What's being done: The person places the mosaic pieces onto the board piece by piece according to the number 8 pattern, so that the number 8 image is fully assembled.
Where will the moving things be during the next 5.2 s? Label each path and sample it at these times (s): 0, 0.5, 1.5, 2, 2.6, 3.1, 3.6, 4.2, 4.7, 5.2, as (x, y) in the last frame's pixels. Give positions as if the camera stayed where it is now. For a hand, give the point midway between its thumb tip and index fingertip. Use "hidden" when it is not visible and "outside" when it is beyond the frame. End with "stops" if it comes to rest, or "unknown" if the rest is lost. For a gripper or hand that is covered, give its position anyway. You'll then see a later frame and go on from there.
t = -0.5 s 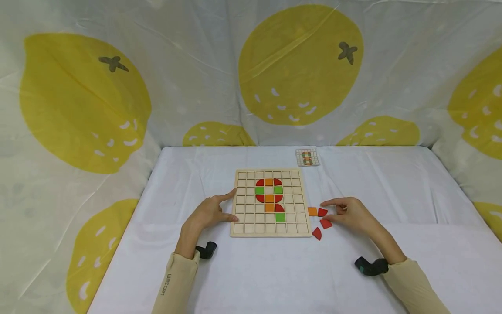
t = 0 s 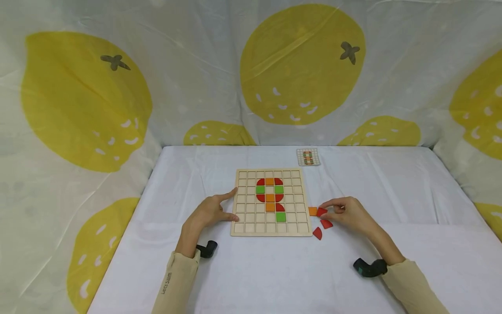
red quarter-circle tile: (322, 212) (291, 224) (281, 226) stops
orange square tile: (313, 211) (313, 211) (313, 211) (313, 211) (313, 211) (312, 211) (317, 213) (306, 214) (275, 227) (273, 227)
right hand: (315, 215) (284, 226) (277, 229) (304, 223) (318, 221) (312, 214) (317, 215) (305, 217) (274, 229) (268, 229)

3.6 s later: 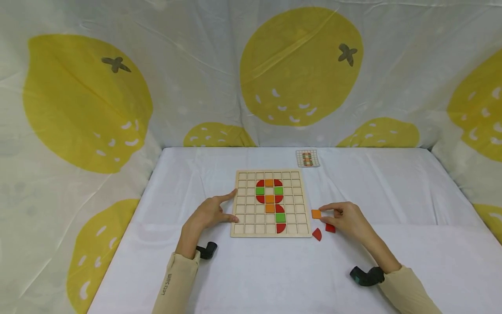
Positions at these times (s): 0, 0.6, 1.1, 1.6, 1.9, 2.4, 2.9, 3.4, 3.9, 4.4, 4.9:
orange square tile: (316, 214) (306, 215) (274, 227) (272, 228) stops
red quarter-circle tile: (330, 228) (330, 228) (330, 228) (330, 228) (330, 228) (330, 228) (330, 228) (327, 225) (326, 220) (302, 213) (267, 209)
right hand: (316, 216) (305, 218) (274, 230) (268, 230) (266, 230) (285, 224) (327, 230) (320, 227) (325, 224) (300, 215) (263, 210)

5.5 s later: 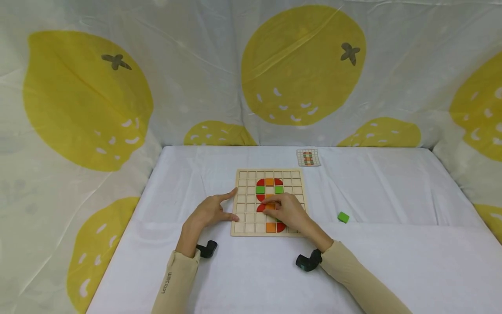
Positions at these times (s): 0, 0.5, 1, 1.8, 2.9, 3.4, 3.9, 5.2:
green square tile: (343, 217) (343, 217) (343, 217) (343, 217) (333, 215) (304, 210) (266, 215) (260, 217)
right hand: (257, 208) (256, 208) (283, 211) (340, 219) (331, 217) (302, 213) (262, 218) (261, 218)

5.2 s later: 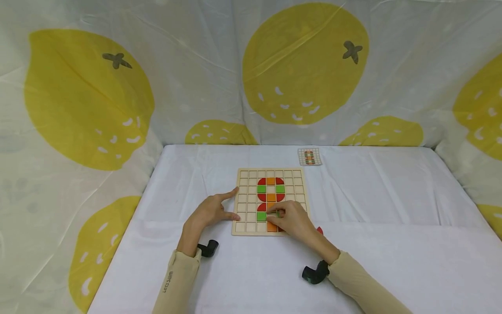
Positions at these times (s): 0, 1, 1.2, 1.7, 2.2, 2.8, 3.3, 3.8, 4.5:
red quarter-circle tile: (320, 230) (319, 232) (319, 233) (320, 234) (319, 237) (322, 234) (294, 227) (262, 227) (262, 226)
right hand: (262, 218) (316, 235) (317, 236) (317, 236) (315, 240) (320, 238) (291, 230) (259, 230) (258, 229)

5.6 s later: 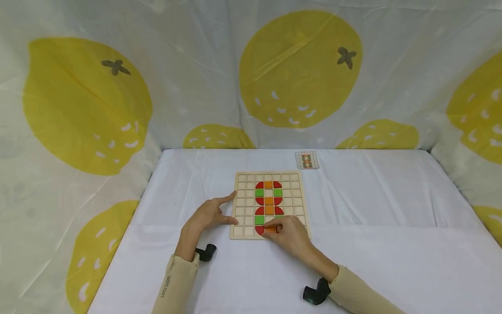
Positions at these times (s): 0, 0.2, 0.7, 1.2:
left hand: (231, 207) (232, 207) (232, 207) (225, 197)
right hand: (257, 233) (258, 233) (273, 217) (316, 196)

